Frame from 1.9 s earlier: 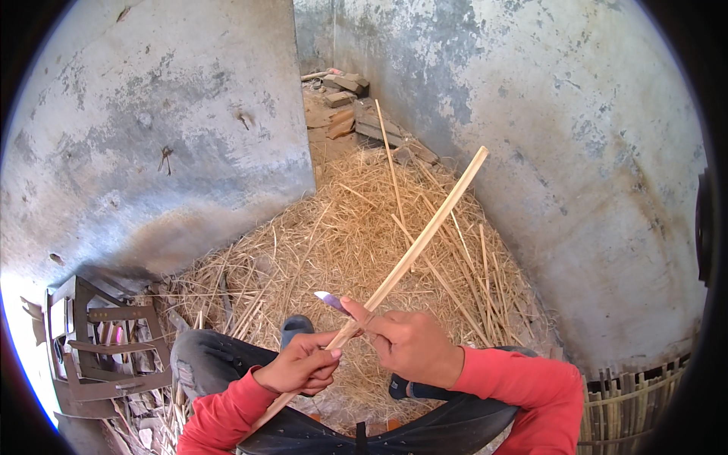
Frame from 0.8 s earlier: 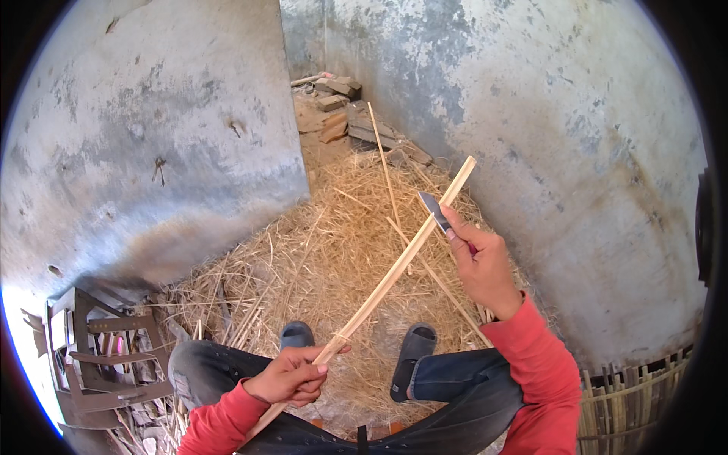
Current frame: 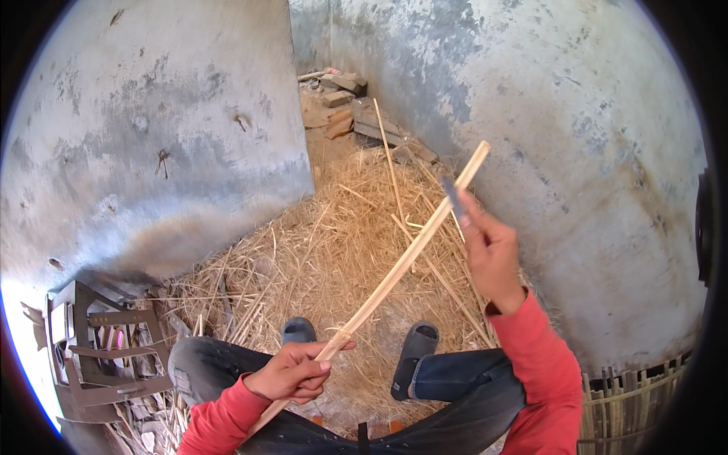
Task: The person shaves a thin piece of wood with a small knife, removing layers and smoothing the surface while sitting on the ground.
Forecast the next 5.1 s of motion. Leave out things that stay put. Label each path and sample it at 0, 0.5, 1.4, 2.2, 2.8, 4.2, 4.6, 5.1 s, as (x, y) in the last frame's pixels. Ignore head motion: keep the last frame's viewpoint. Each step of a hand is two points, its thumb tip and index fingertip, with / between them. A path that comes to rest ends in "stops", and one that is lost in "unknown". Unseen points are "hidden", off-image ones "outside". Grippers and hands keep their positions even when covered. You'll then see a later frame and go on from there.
small knife with pink handle: (458, 209) (369, 295) (466, 215) (466, 217) (470, 219) (482, 207) (469, 225) (438, 263)
left hand: (328, 365)/(350, 348) (331, 360)/(352, 344) (333, 365)/(357, 352) (335, 363)/(336, 371) (334, 363)/(352, 353) (336, 364)/(352, 348) stops
right hand: (455, 236)/(450, 209) (402, 303)/(385, 279) (444, 231)/(474, 174) (472, 227)/(466, 199) (478, 231)/(473, 203) (487, 214)/(484, 185) (481, 242)/(471, 214) (458, 264)/(445, 240)

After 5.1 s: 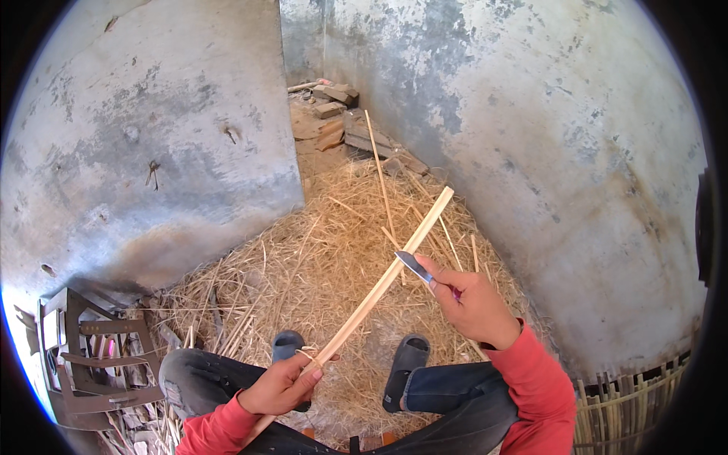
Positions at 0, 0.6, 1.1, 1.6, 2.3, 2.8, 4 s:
small knife with pink handle: (425, 276) (415, 278) (401, 297) (421, 268) (410, 281) (401, 287) (401, 289)
right hand: (446, 278)/(433, 254) (432, 284)/(420, 255) (424, 290)/(412, 265) (434, 278)/(427, 246) (423, 288)/(416, 260) (415, 297)/(408, 263) (410, 306)/(399, 275)

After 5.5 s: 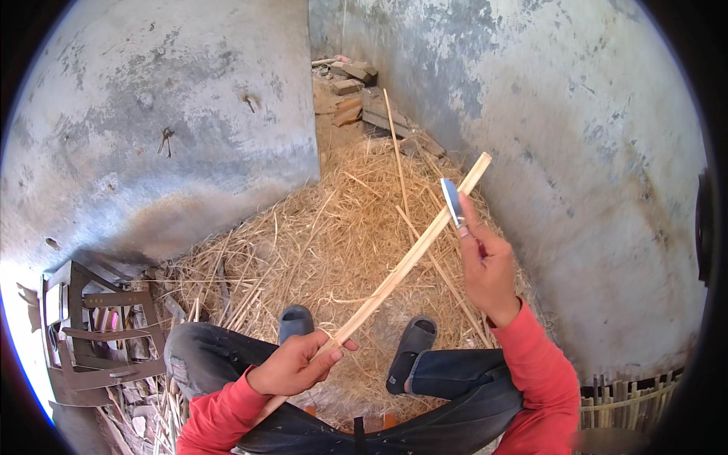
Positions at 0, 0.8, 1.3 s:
small knife with pink handle: (457, 214) (434, 226) (383, 262)
right hand: (458, 237)/(457, 202) (444, 256)/(440, 218) (419, 276)/(408, 244)

